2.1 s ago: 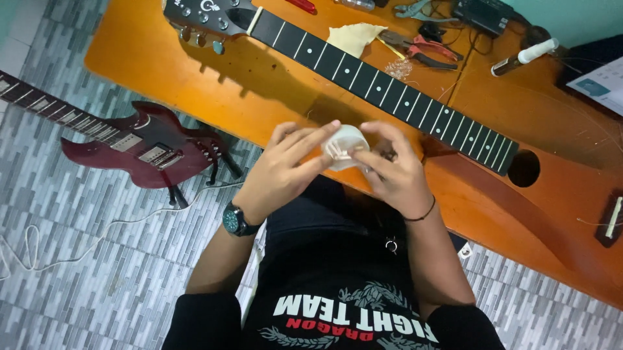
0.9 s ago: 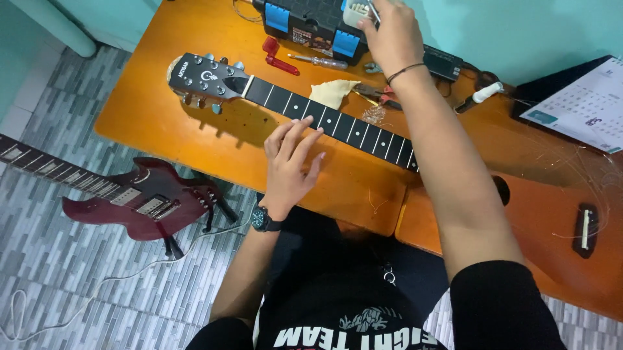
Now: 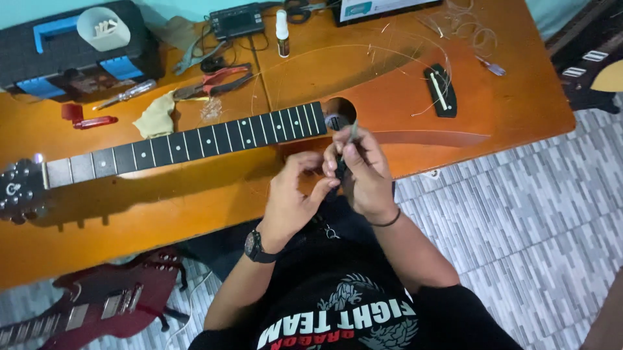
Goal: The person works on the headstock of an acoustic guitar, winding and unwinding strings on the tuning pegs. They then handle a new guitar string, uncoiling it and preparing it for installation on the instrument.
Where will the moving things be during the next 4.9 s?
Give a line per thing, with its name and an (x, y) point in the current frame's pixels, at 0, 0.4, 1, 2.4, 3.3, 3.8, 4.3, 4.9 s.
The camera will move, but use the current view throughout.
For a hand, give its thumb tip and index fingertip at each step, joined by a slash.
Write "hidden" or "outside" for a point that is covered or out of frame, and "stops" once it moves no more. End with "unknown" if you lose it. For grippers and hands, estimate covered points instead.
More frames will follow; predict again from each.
black-handled screwdriver: (344, 157) (285, 168) (217, 58) (204, 58) stops
thick bronze guitar string: (326, 51) (326, 51) (326, 51) (426, 35) (519, 26) (246, 87) (280, 155) (251, 158)
left hand: (331, 179)/(316, 158) (277, 177)/(275, 165) (196, 53)/(204, 50) (451, 93)/(455, 86) outside (128, 178)/(152, 128) (210, 186)/(219, 200) (80, 246)/(97, 252)
right hand: (344, 145)/(331, 136) (307, 154)/(309, 141) (239, 51)/(246, 53) (466, 105)/(463, 101) (475, 98)/(492, 82) (307, 118)/(329, 90) outside outside

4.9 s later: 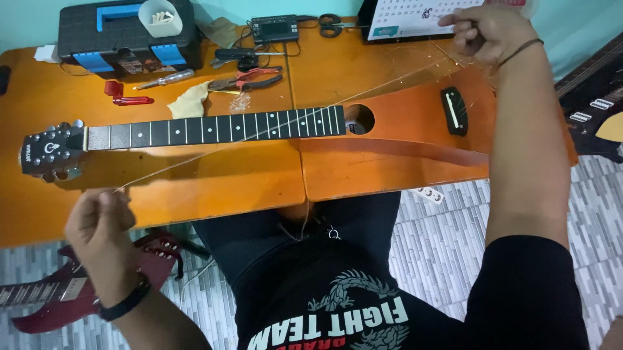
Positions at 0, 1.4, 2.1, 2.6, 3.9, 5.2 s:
thick bronze guitar string: (287, 123) (419, 120) (375, 162) (364, 140) (307, 232) (219, 177)
left hand: (110, 196)/(123, 204) (416, 71)/(411, 58) (385, 23)/(393, 30) (359, 26)/(366, 29) (215, 148)/(223, 158) (153, 209)/(168, 213)
right hand: (454, 11)/(442, 20) (446, 50)/(439, 65) (511, 41)/(509, 62) (575, 59)/(574, 67) (513, 99)/(508, 102) (208, 189)/(214, 191)

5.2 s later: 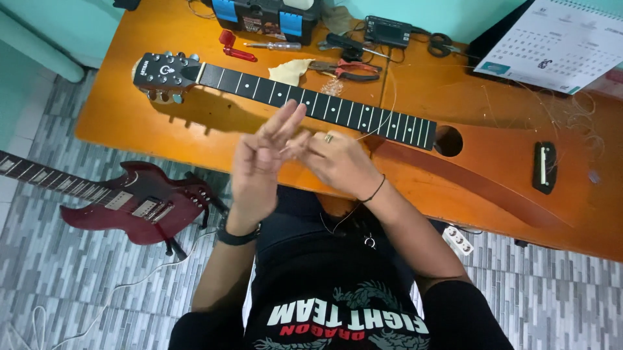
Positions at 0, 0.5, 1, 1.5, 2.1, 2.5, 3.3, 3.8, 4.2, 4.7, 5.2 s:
thick bronze guitar string: (304, 146) (304, 154) (293, 117) (295, 69) (267, 136) (227, 138) (300, 175) (318, 176) (349, 201) (336, 195) (343, 194)
left hand: (272, 149)/(281, 157) (280, 166)/(297, 169) (296, 139)/(298, 125) (292, 96)/(298, 76) (242, 132)/(248, 142) (190, 146)/(207, 150) (278, 182)/(290, 189) (333, 194)/(331, 195) (335, 204)/(343, 215) (321, 193)/(332, 205) (323, 189)/(330, 203)
right hand: (303, 151)/(305, 156) (320, 129)/(315, 130) (306, 128)/(302, 130) (325, 43)/(327, 44) (349, 33)/(349, 27) (324, 178)/(309, 169) (334, 169)/(322, 158) (362, 208)/(356, 205) (423, 152)/(414, 153) (382, 143)/(381, 143) (341, 167)/(339, 153)

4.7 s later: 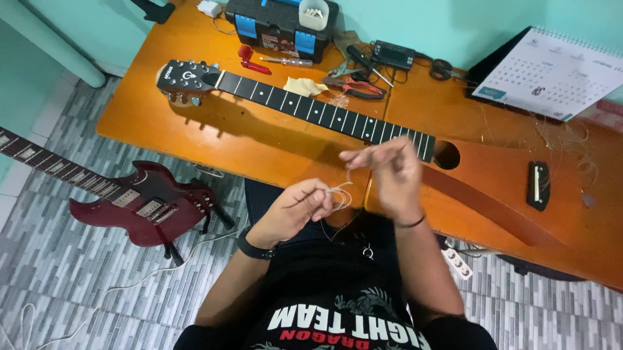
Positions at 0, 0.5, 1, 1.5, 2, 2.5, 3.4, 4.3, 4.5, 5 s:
thick bronze guitar string: (338, 196) (344, 197) (328, 172) (333, 174) (331, 179) (331, 171) (336, 178) (337, 181) (340, 178) (329, 184)
left hand: (324, 193)/(333, 206) (326, 190)/(332, 204) (312, 173)/(322, 182) (313, 169)/(324, 179) (314, 168)/(324, 176) (311, 164)/(320, 169) (318, 168)/(331, 179) (325, 173)/(334, 176) (323, 178)/(334, 169) (328, 189)/(333, 190)
right hand: (382, 150)/(381, 150) (344, 172)/(342, 159) (344, 177)/(338, 172) (342, 171)/(341, 171) (340, 177)/(340, 175) (318, 208)/(322, 192) (325, 199)/(327, 201) (354, 186)/(341, 190) (359, 168)/(345, 171) (342, 175)/(330, 177)

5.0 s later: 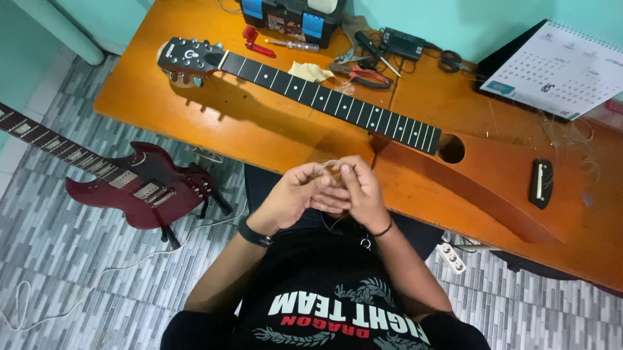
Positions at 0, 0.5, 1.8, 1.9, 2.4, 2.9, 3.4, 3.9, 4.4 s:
thick bronze guitar string: (333, 172) (328, 182) (321, 192) (319, 192) (321, 187) (335, 179) (329, 181) (329, 170) (281, 136)
left hand: (332, 177)/(336, 178) (303, 164)/(326, 158) (326, 191)/(308, 173) (324, 185)/(306, 174) (308, 172)/(316, 171) (329, 202)/(335, 188) (329, 200)/(319, 194) (321, 181)/(316, 178) (274, 145)/(272, 141)
right hand: (347, 164)/(334, 165) (348, 170)/(337, 170) (336, 183)/(324, 184) (335, 182)/(326, 181) (338, 179)/(331, 176) (350, 162)/(345, 164) (343, 173)/(337, 172) (342, 164)/(339, 154) (298, 141)/(295, 127)

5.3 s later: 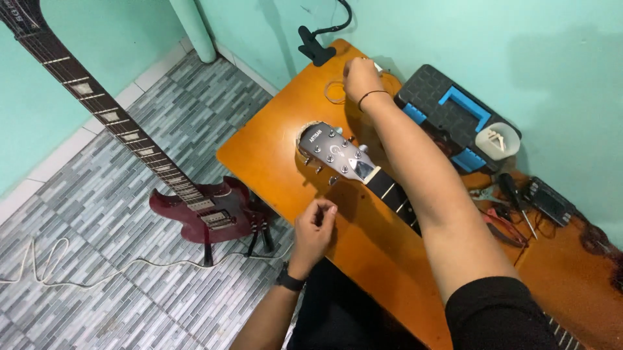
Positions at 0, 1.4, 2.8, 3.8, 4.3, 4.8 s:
thick bronze guitar string: (337, 92) hidden (343, 105) stops
thinner bronze guitar string: hidden outside outside outside (495, 321) (505, 346)
left hand: (335, 209)/(336, 212) outside outside outside (329, 341)/outside (326, 335)/(322, 348)
right hand: (353, 78)/(348, 82) outside outside unknown

